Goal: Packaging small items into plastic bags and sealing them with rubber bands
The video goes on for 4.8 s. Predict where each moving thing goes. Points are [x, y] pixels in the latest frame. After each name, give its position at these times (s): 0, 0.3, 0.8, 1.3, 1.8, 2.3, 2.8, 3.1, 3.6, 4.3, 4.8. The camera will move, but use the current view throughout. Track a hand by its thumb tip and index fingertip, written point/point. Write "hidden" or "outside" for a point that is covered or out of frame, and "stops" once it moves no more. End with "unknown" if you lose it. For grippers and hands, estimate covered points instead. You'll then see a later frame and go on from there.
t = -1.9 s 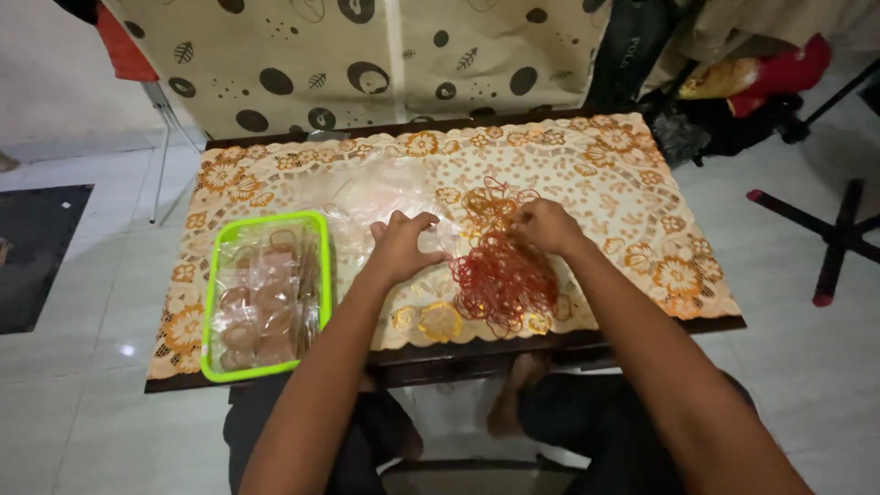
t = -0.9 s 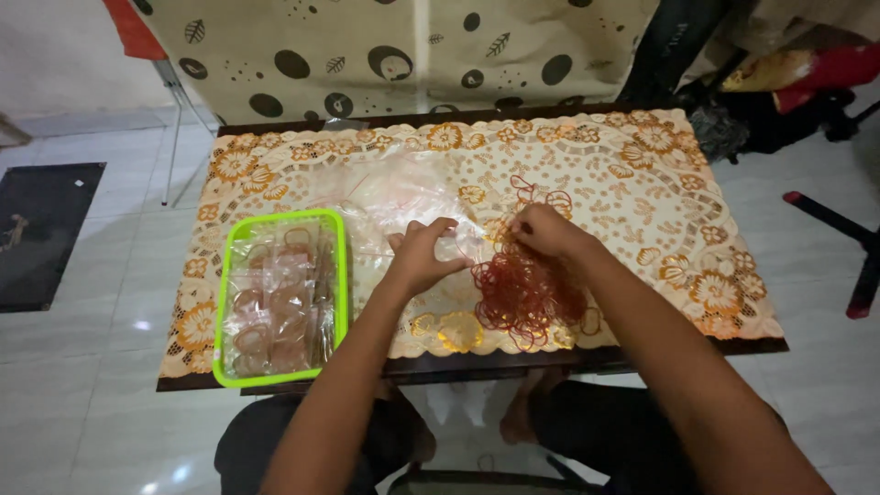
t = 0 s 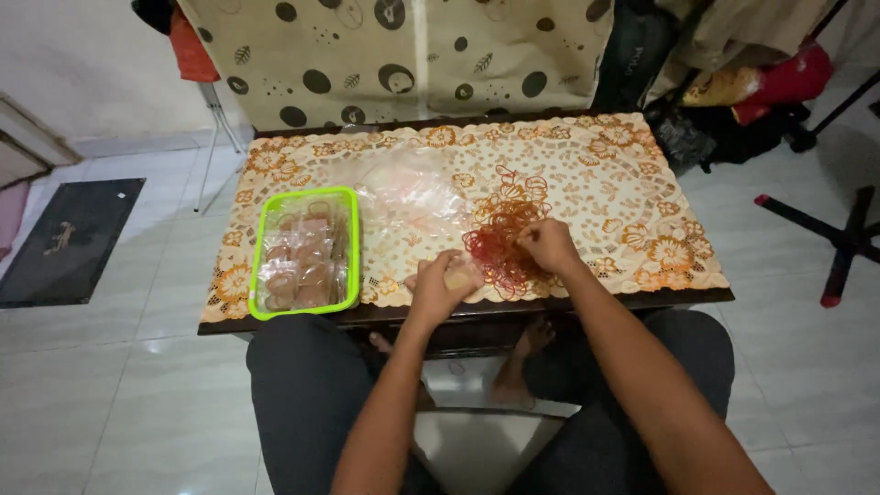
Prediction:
small clear plastic bag: [461, 276] [453, 278] [456, 279] [455, 278] [465, 269] [474, 256] [471, 252] [466, 254] [454, 254] [435, 268] [439, 274]
thin rubber band: hidden hidden hidden [538, 223] [497, 236] [486, 239] [478, 239] hidden hidden hidden hidden
left hand: [478, 287]/[461, 253] [475, 289]/[454, 255] [475, 288]/[456, 254] [477, 288]/[458, 255] [490, 281]/[466, 247] [501, 268]/[469, 237] [499, 256]/[464, 230] [495, 257]/[461, 231] [482, 258]/[445, 232] [460, 270]/[428, 242] [465, 275]/[434, 247]
right hand: [519, 242]/[517, 238] [523, 237]/[521, 233] [532, 231]/[528, 228] [536, 224]/[536, 218] [504, 234]/[498, 226] [496, 228]/[492, 221] [484, 232]/[481, 224] [485, 230]/[481, 224] [536, 234]/[537, 231] [533, 236]/[541, 237] [535, 234]/[537, 240]

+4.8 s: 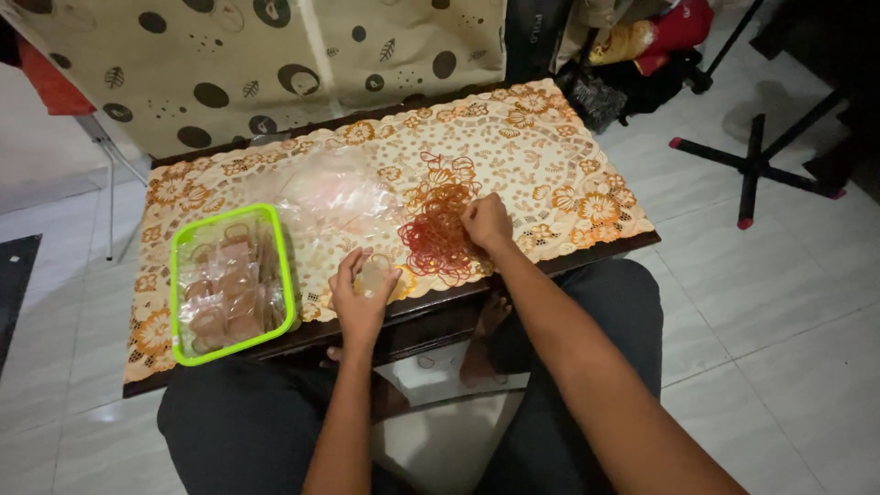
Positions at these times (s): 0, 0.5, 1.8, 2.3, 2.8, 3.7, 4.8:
small clear plastic bag: [373, 278] [372, 276] [395, 260] [395, 260] [395, 258] [377, 275] [395, 269]
left hand: [399, 274]/[362, 251] [399, 275]/[363, 252] [421, 262]/[384, 243] [422, 262]/[384, 239] [422, 263]/[384, 238] [405, 275]/[365, 250] [418, 274]/[387, 247]
right hand: [466, 216]/[469, 223] [465, 211]/[465, 214] [415, 219]/[406, 218] [414, 226]/[404, 224] [414, 234]/[410, 232] [447, 238]/[450, 238] [422, 237]/[418, 235]

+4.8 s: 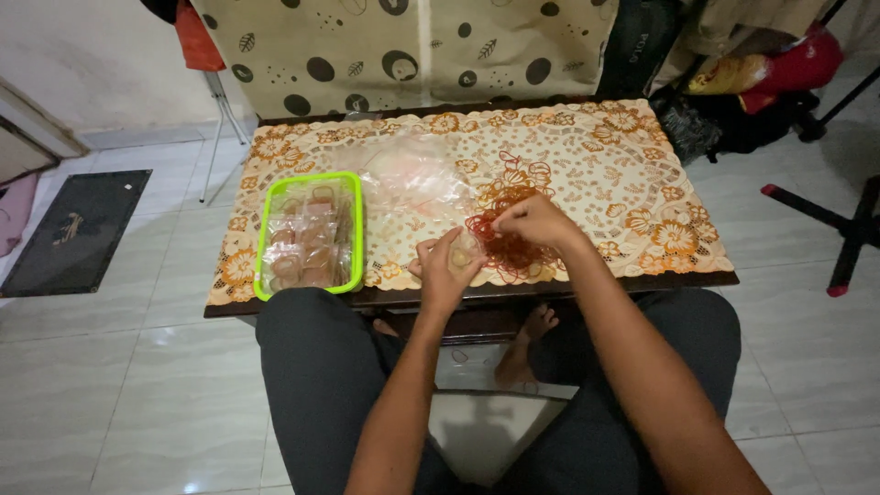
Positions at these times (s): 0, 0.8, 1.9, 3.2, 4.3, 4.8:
small clear plastic bag: [463, 253] [470, 254] [440, 259] [474, 259] [421, 261] [413, 262]
left hand: [485, 263]/[460, 231] [492, 262]/[467, 232] [464, 262]/[436, 236] [491, 272]/[471, 240] [444, 255]/[414, 235] [434, 259]/[407, 239]
right hand: [498, 226]/[493, 225] [484, 243]/[478, 243] [513, 229]/[513, 232] [491, 255]/[495, 255] [519, 247]/[522, 240] [517, 243]/[518, 235]

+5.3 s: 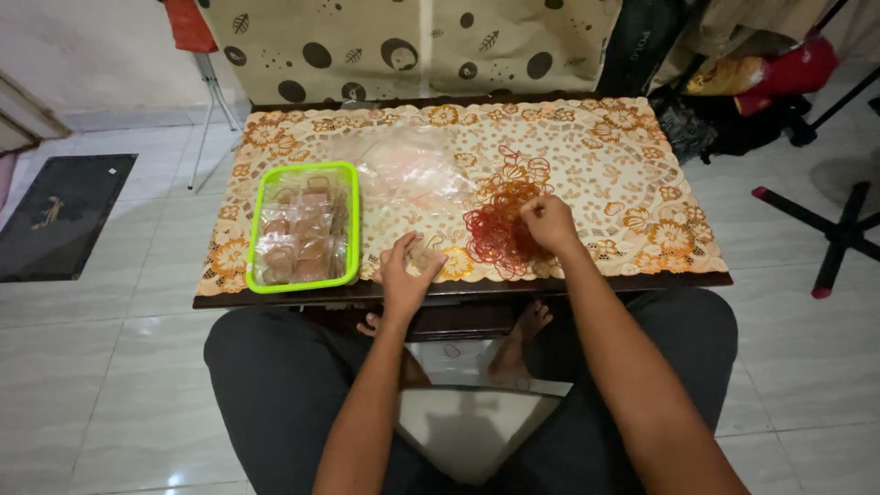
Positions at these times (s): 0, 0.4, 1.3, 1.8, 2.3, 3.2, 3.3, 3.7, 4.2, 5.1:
small clear plastic bag: [422, 257] [438, 258] [478, 247] [485, 258] [477, 263] [476, 273] [477, 274] [468, 264] [450, 268] [417, 275]
thin rubber band: hidden [515, 210] [490, 234] hidden hidden hidden hidden hidden hidden hidden
left hand: [447, 260]/[417, 234] [463, 265]/[435, 232] [500, 257]/[473, 222] [501, 271]/[492, 233] [491, 270]/[478, 236] [490, 281]/[488, 256] [487, 282]/[486, 260] [489, 272]/[469, 242] [472, 274]/[451, 246] [437, 279]/[418, 254]
right hand: [521, 212]/[519, 212] [525, 205]/[515, 200] [496, 229]/[496, 225] [493, 254]/[490, 254] [478, 239]/[488, 272] [466, 250]/[472, 268] [461, 248]/[473, 265] [537, 226]/[541, 249] [538, 252]/[531, 242] [539, 248]/[538, 236]

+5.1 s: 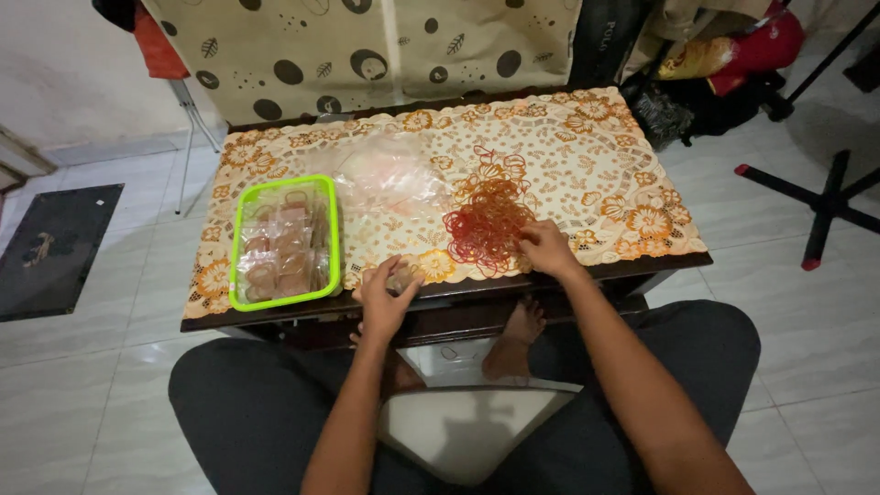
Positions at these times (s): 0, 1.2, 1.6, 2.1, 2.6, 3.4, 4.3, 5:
small clear plastic bag: [400, 279] [406, 274] [429, 270] [458, 254] [467, 250] [469, 250] [473, 263] [465, 266]
left hand: [421, 282]/[400, 259] [428, 278]/[407, 254] [448, 275]/[429, 248] [477, 264]/[454, 236] [487, 261]/[463, 234] [489, 258]/[463, 230] [486, 270]/[480, 238] [480, 276]/[464, 244]
right hand: [521, 243]/[519, 231] [516, 241]/[519, 226] [526, 235]/[514, 228] [531, 224]/[520, 210] [527, 225]/[510, 209] [527, 226]/[513, 209] [478, 275]/[476, 273] [487, 265]/[472, 261]

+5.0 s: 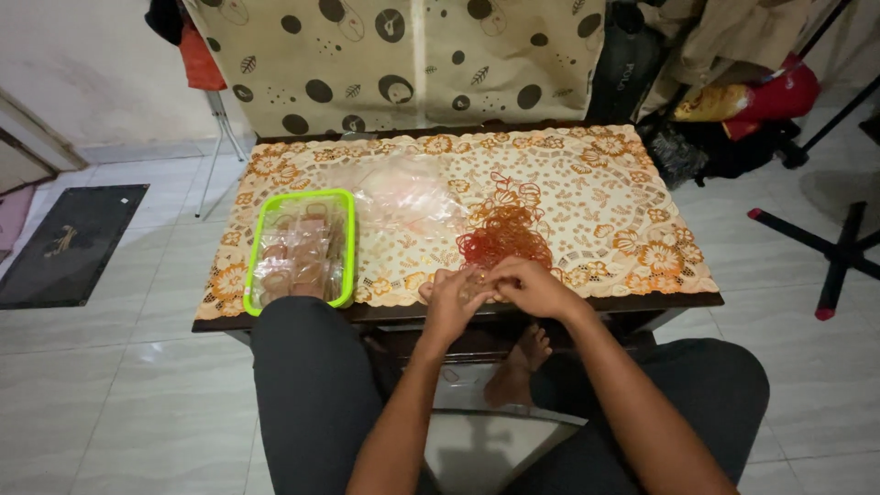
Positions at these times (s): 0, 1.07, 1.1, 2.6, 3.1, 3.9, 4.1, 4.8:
small clear plastic bag: [476, 289] [437, 283] [435, 284] [455, 289] [449, 282] [455, 291] [467, 285] [477, 269]
left hand: [490, 299]/[476, 267] [457, 289]/[433, 260] [457, 288]/[433, 260] [464, 289]/[452, 260] [465, 287]/[449, 254] [467, 283]/[450, 248] [463, 281]/[460, 272] [471, 257]/[470, 248]
right hand: [498, 289]/[483, 283] [501, 253]/[485, 241] [500, 255]/[482, 244] [459, 299]/[446, 290] [466, 280]/[461, 268] [478, 279]/[470, 277] [485, 271]/[478, 266] [489, 261]/[483, 238]

